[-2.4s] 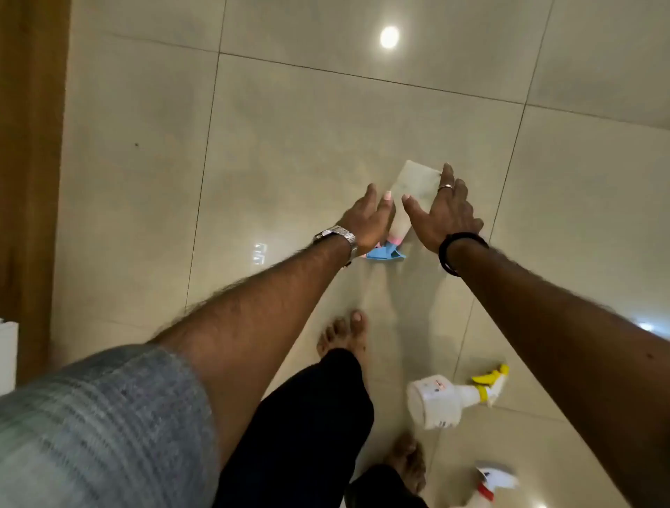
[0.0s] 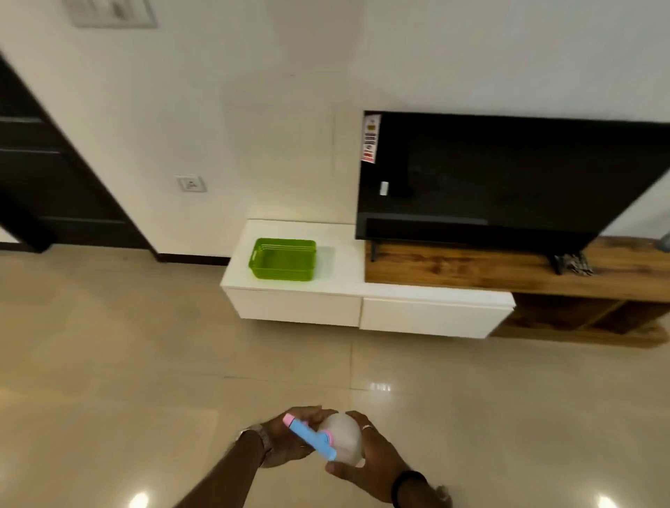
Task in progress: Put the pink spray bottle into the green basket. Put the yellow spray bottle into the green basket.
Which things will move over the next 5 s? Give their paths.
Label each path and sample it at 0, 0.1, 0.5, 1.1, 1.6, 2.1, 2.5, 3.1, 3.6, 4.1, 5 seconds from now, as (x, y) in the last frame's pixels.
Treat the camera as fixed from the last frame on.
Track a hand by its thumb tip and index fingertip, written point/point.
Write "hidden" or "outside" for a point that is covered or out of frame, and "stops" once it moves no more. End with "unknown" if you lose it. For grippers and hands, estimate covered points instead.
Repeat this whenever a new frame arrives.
spray bottle with pink and blue nozzle: (335, 438) (305, 428) (244, 341) (253, 238) (264, 226) (269, 244) (268, 247) (271, 247) (271, 247) hidden hidden
right hand: (327, 468)/(339, 415) (291, 456)/(305, 406) (230, 350)/(252, 325) (248, 239)/(266, 226) (259, 224)/(269, 217) (263, 245)/(274, 240) (264, 251)/(280, 247) (277, 262)/(293, 255) (356, 326)/(387, 328) outside outside

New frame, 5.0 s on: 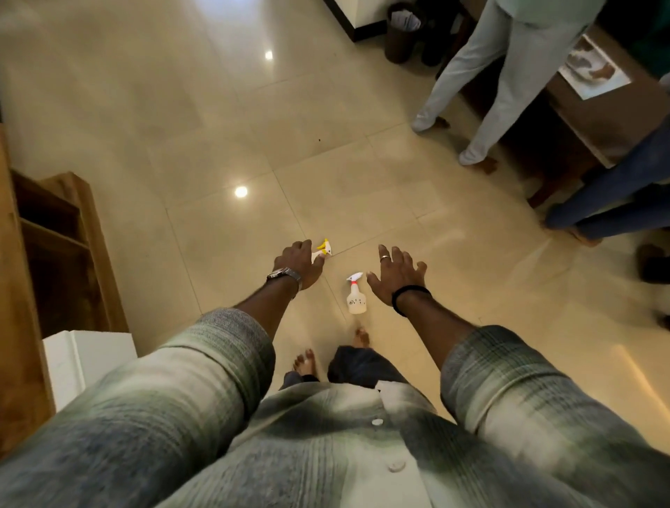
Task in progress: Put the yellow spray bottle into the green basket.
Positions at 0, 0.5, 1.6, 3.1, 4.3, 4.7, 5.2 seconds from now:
spray bottle with yellow nozzle: (319, 252) (319, 252) (315, 256) (240, 295) outside outside outside
left hand: (321, 255)/(308, 247) (311, 226)/(300, 223) (311, 251)/(307, 253) (247, 309)/(244, 310) outside outside outside
right hand: (371, 271)/(385, 246) (368, 233)/(376, 217) (316, 252)/(312, 262) (233, 308)/(246, 301) outside outside outside

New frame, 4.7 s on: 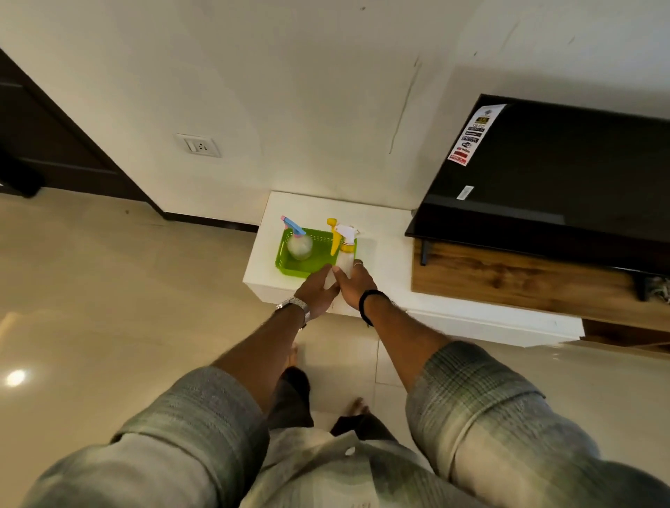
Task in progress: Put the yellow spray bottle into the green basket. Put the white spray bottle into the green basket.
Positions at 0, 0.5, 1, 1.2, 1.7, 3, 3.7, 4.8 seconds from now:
spray bottle with yellow nozzle: (344, 259) (332, 242) (328, 245) stops
left hand: (342, 278)/(337, 262) (325, 251)/(321, 239) (319, 257)/(321, 246) (317, 262)/(317, 248) (301, 290)/(306, 280) outside outside outside
right hand: (336, 264)/(347, 266) (325, 240)/(335, 236) (323, 246)/(331, 240) (320, 249)/(328, 239) (323, 273)/(345, 260) outside outside outside

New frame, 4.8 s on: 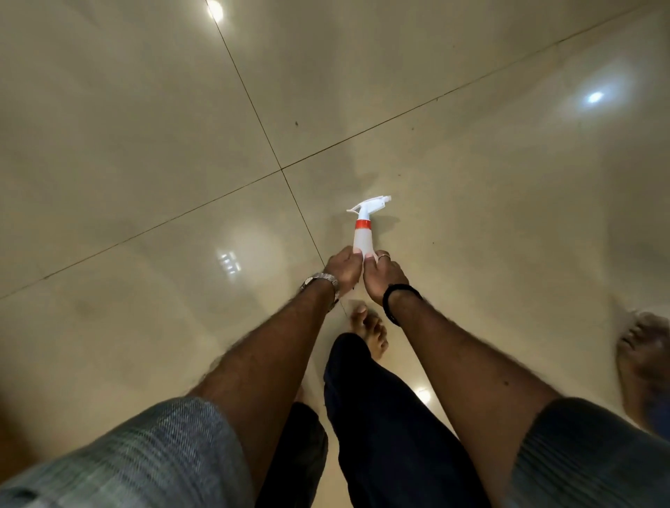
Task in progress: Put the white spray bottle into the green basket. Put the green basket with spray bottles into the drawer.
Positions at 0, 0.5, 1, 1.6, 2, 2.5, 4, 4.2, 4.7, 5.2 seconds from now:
white spray bottle with red collar: (363, 243) (315, 136) hidden hidden hidden hidden outside outside stops
left hand: (357, 251)/(360, 255) (314, 163)/(320, 171) unknown
right hand: (371, 252)/(377, 254) (335, 150)/(358, 155) unknown

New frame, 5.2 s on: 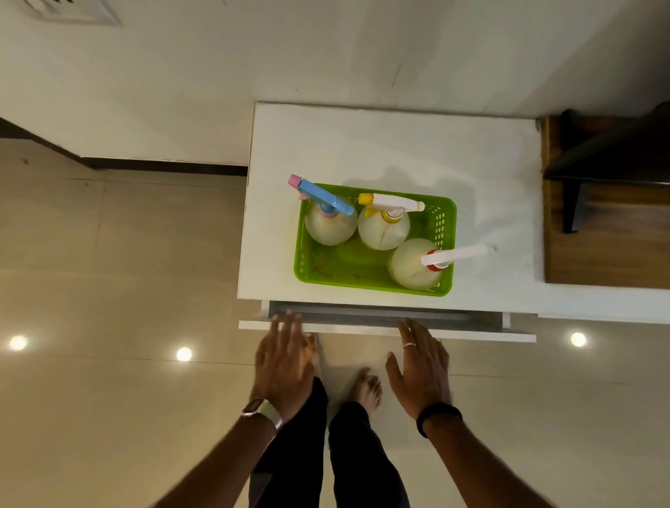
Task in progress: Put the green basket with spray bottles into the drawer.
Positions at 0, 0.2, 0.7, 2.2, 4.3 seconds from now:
green plastic basket: (375, 240) (375, 240) (375, 240) (375, 240) (328, 382)
white drawer: (386, 327) (387, 333) (386, 385) (384, 434) (384, 434)
left hand: (325, 365)/(313, 318) (345, 382)/(333, 333) (346, 457)/(331, 402) (284, 250)/(295, 247) (290, 408)/(289, 400)
right hand: (389, 356)/(403, 321) (389, 373)/(402, 331) (391, 448)/(399, 400) (454, 261)/(442, 264) (382, 404)/(383, 389)

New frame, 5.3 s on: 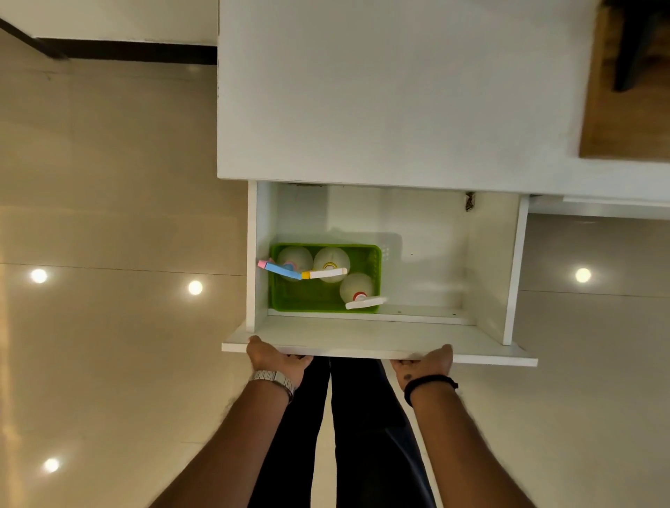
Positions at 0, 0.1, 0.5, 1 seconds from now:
white drawer: (381, 325) (381, 320) (386, 279) (392, 207)
left hand: (263, 331)/(282, 325) (263, 325)/(283, 318) (264, 272)/(286, 267) (256, 197)/(292, 204)
right hand: (438, 339)/(419, 336) (440, 331)/(419, 329) (448, 279)/(426, 285) (461, 199)/(432, 209)

